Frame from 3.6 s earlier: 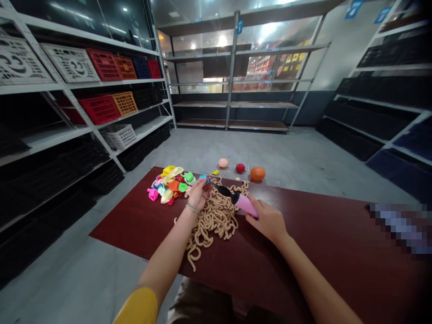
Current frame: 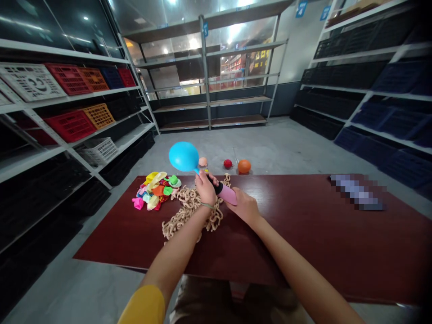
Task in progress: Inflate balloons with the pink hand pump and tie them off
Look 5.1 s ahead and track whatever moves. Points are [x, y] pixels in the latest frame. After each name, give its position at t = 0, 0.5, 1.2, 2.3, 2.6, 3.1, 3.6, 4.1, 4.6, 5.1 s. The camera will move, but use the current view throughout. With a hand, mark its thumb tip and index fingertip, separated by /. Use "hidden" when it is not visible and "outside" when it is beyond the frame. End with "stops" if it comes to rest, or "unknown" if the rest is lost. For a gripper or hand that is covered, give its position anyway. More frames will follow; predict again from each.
blue balloon: [184, 157] [165, 146] [160, 158] [154, 153] [150, 147] [138, 136] [172, 160] [173, 153] [154, 123] [169, 149]
left hand: [201, 168]/[207, 175] [187, 160]/[193, 166] [184, 167]/[189, 173] [174, 161]/[180, 168] [181, 163]/[187, 170] [169, 152]/[174, 159] [191, 168]/[197, 176] [195, 166]/[200, 173] [178, 148]/[182, 156] [193, 161]/[197, 169]

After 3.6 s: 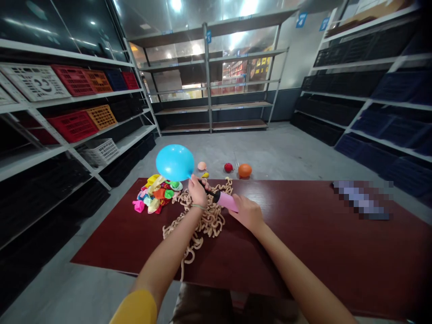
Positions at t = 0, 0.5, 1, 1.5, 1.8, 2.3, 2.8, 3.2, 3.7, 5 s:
pink and black hand pump: [225, 201] [226, 198] [225, 197] [228, 198] [225, 196] [227, 199] [219, 203] [219, 203] [218, 203] [205, 203]
blue balloon: [175, 163] [176, 157] [159, 126] [172, 152] [159, 146] [166, 162] [174, 155] [181, 158] [188, 158] [221, 171]
left hand: [194, 172]/[199, 180] [197, 169]/[202, 177] [181, 152]/[185, 159] [196, 165]/[199, 172] [186, 163]/[190, 170] [190, 173]/[196, 178] [183, 180]/[186, 186] [189, 185]/[190, 193] [192, 188]/[190, 194] [196, 187]/[199, 196]
right hand: [232, 207]/[233, 197] [230, 205]/[232, 195] [229, 204]/[232, 195] [232, 205]/[235, 196] [232, 203]/[234, 195] [231, 204]/[235, 195] [224, 211]/[225, 195] [226, 209]/[226, 195] [226, 209]/[226, 194] [207, 188]/[201, 188]

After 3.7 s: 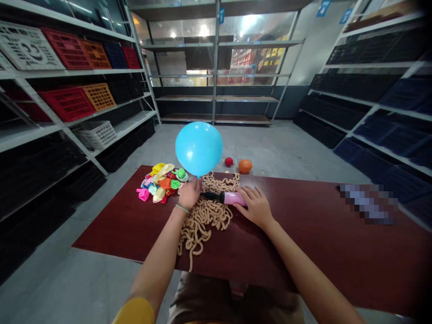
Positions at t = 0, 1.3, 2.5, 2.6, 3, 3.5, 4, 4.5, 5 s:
blue balloon: [199, 148] [235, 165] [231, 171] [234, 171] [236, 175] [226, 175] [218, 160] [203, 146] [201, 148]
short piece of beige rope: hidden hidden [209, 210] [212, 204] [223, 169] [209, 160] [207, 170] [203, 173] [198, 175]
left hand: [201, 180]/[199, 186] [206, 180]/[208, 189] [210, 185]/[211, 190] [211, 185]/[211, 190] [212, 186]/[213, 190] [211, 185]/[210, 184] [199, 177]/[202, 180] [194, 175]/[196, 179] [191, 173]/[194, 178]
right hand: [235, 204]/[236, 189] [217, 182]/[210, 181] [220, 203]/[219, 206] [225, 192]/[224, 195] [230, 147]/[229, 150] [214, 148]/[213, 151] [215, 167]/[215, 169] [209, 172]/[206, 171] [208, 170]/[205, 170]

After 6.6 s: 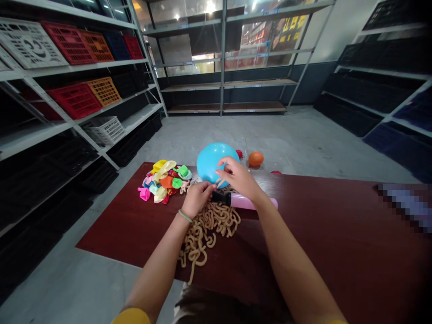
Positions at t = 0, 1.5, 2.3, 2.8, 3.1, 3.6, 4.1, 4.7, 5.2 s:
blue balloon: [217, 162] [204, 159] [207, 160] [196, 158] [207, 160] [212, 160] [214, 161] [229, 135] [216, 169]
short piece of beige rope: [219, 181] [201, 174] [203, 179] [197, 180] [201, 182] [202, 180] [202, 179] [236, 164] hidden
left hand: [215, 185]/[215, 192] [206, 176]/[208, 181] [210, 184]/[208, 186] [204, 180]/[202, 179] [207, 182]/[204, 182] [203, 180]/[202, 181] [202, 178]/[203, 181] [240, 165]/[237, 166] [251, 164]/[251, 156]
right hand: [218, 171]/[219, 168] [215, 171]/[212, 174] [212, 180]/[210, 183] [209, 179]/[209, 183] [209, 183]/[210, 185] [216, 177]/[216, 180] [220, 175]/[219, 179] [264, 191]/[260, 190] [267, 192]/[259, 189]

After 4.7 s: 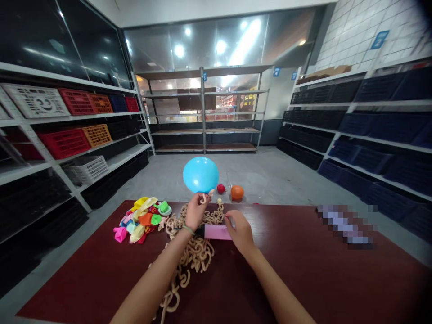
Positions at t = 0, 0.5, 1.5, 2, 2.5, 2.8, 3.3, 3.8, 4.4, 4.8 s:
blue balloon: [200, 175] [198, 201] stops
pale yellow balloon: [137, 234] [137, 234] [141, 231] [154, 231] [174, 207] [172, 203] [180, 211] [179, 209] [175, 208] [173, 209]
left hand: [209, 198]/[207, 199] [218, 197]/[218, 191] [140, 238]/[142, 235] [151, 218]/[158, 224] [165, 202]/[174, 203] [173, 209]/[173, 203] [175, 209]/[178, 208] [179, 211]/[177, 204] [175, 211]/[171, 205] [176, 211]/[164, 204]
right hand: [228, 219]/[225, 219] [230, 220]/[225, 218] [197, 240]/[193, 236] [201, 237]/[197, 228] [219, 239]/[216, 224] [224, 239]/[218, 223] [222, 237]/[220, 220] [222, 235]/[221, 219] [218, 239]/[215, 221] [216, 239]/[215, 221]

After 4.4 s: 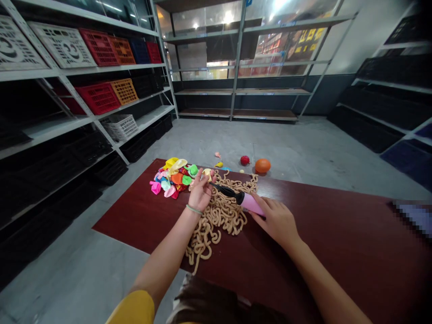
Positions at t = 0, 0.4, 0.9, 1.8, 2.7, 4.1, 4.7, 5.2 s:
pale yellow balloon: [208, 173] [206, 174] [212, 176] [206, 178] [206, 150] [183, 144] [176, 145] [175, 136]
left hand: [208, 176]/[203, 169] [210, 176]/[197, 167] [218, 179]/[204, 173] [213, 177]/[219, 177] [214, 156]/[220, 164] [203, 152]/[206, 159] [196, 153]/[199, 160] [196, 149]/[197, 155]

